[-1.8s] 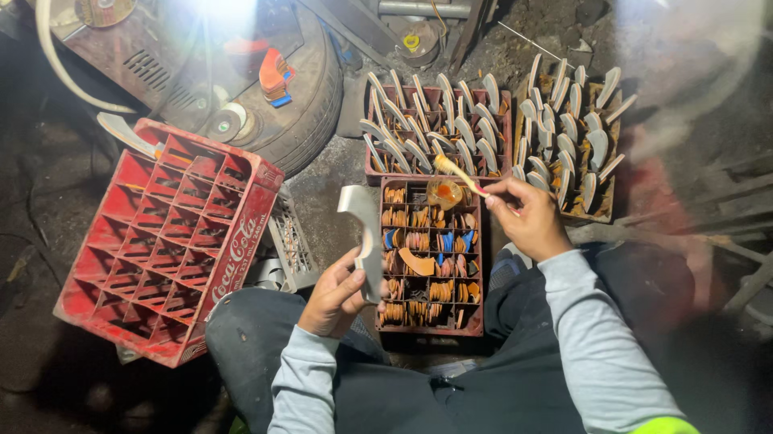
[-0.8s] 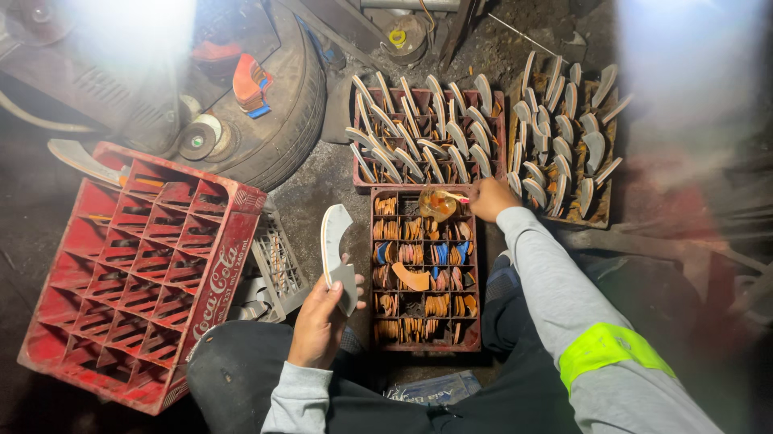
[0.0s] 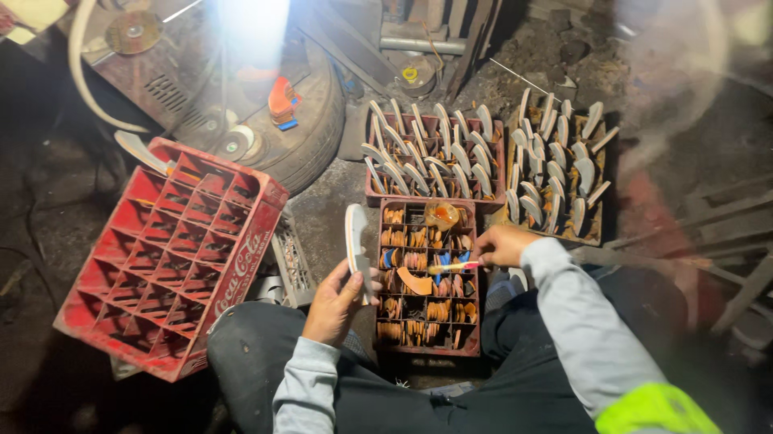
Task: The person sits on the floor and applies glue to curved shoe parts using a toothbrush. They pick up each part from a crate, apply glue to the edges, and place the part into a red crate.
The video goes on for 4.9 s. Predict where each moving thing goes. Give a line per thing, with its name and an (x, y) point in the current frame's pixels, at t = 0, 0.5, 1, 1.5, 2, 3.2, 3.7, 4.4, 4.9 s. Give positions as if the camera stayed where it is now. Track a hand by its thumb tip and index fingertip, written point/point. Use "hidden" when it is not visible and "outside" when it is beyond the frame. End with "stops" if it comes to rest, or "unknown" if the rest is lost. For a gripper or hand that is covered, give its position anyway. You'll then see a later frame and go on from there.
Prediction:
glue-coated toothbrush with pink handle: (463, 265) (413, 240) (426, 218) (411, 226) (413, 229) (421, 242) (416, 249) (424, 250) (425, 236)
gray-white curved shoe part: (355, 251) (380, 250) (383, 251) (385, 245) (371, 243) (376, 250) (383, 257) stops
left hand: (359, 273)/(363, 253) (372, 270)/(389, 253) (377, 274)/(394, 255) (380, 272)/(394, 252) (368, 270)/(380, 245) (353, 265)/(385, 264) (361, 266)/(389, 269) (359, 267)/(389, 268) (366, 273)/(394, 271)
right hand: (481, 260)/(476, 259) (436, 245)/(431, 238) (440, 236)/(436, 231) (433, 235)/(430, 228) (429, 239)/(426, 232) (436, 252)/(431, 246) (445, 252)/(440, 243) (448, 250)/(442, 241) (445, 242)/(440, 234)

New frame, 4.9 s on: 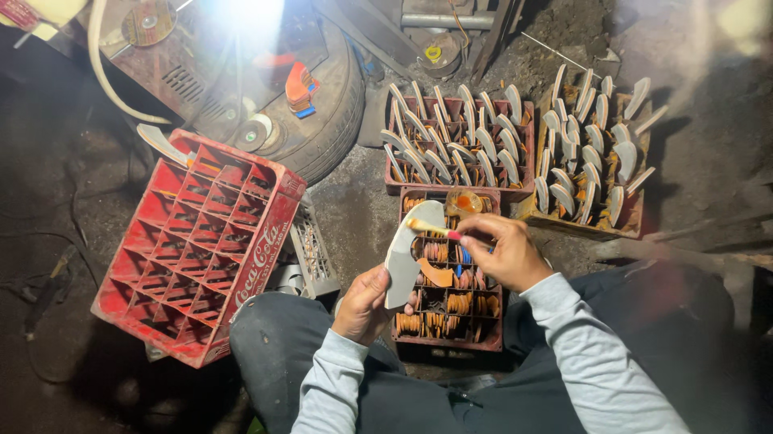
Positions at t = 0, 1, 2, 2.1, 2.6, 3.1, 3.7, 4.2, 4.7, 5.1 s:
glue-coated toothbrush with pink handle: (444, 231) (444, 207) (467, 202) (463, 206) (464, 210) (487, 170) (514, 162) (499, 168) (498, 175) (474, 181)
gray-white curved shoe part: (400, 252) (390, 239) (113, 246) (90, 227) (148, 189) (156, 181) stops
orange curved shoe part: (435, 275) (435, 275) (435, 275) (435, 275) (435, 275) (435, 275) (437, 263) (438, 252) (372, 268) (269, 334)
left hand: (382, 269)/(411, 266) (388, 269)/(404, 246) (174, 256)/(147, 245) (147, 229)/(114, 217) (187, 210)/(147, 203) (372, 248)/(369, 239) (423, 281)/(427, 270) (434, 271)/(432, 250) (362, 284)/(368, 266) (265, 367)/(253, 357)
right hand: (465, 238)/(460, 229) (455, 226)/(451, 220) (484, 219)/(481, 214) (481, 223)/(480, 217) (480, 224)/(481, 218) (508, 195)/(507, 189) (533, 181)/(533, 179) (518, 186)/(518, 181) (518, 192)/(517, 187) (495, 196)/(493, 192)

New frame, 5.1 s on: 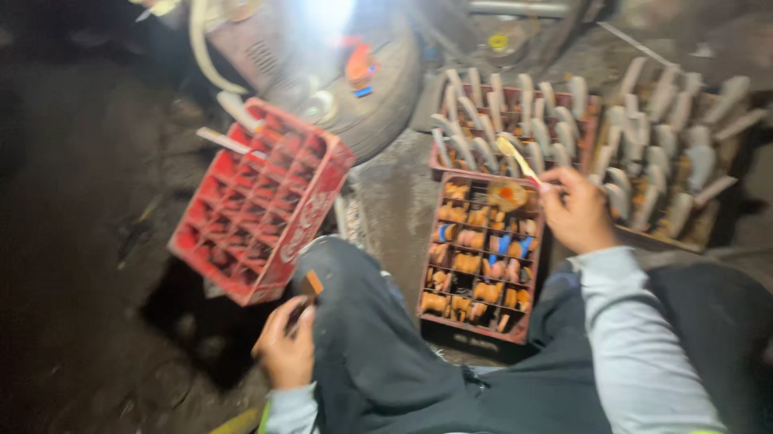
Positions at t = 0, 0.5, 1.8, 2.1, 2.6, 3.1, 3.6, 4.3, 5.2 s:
glue-coated toothbrush with pink handle: (527, 168) (536, 193) (507, 237) (498, 213) (490, 232) (503, 206) (497, 217) (507, 207) (503, 215)
orange curved shoe part: (312, 286) (251, 303) (437, 206) (442, 205) (454, 219) (468, 232) (469, 237) (462, 220) (458, 217)
left hand: (304, 312)/(296, 302) (272, 316)/(278, 299) (425, 221)/(430, 208) (423, 218)/(435, 206) (433, 229)/(447, 217) (442, 239)/(456, 231) (444, 240)/(457, 232) (437, 228)/(451, 219) (434, 229)/(449, 218)
right hand: (547, 185)/(545, 181) (550, 203)/(544, 192) (525, 240)/(523, 237) (521, 228)/(515, 219) (516, 232)/(509, 223) (528, 221)/(523, 212) (525, 225)/(521, 216) (530, 220)/(527, 213) (523, 223)/(520, 215)

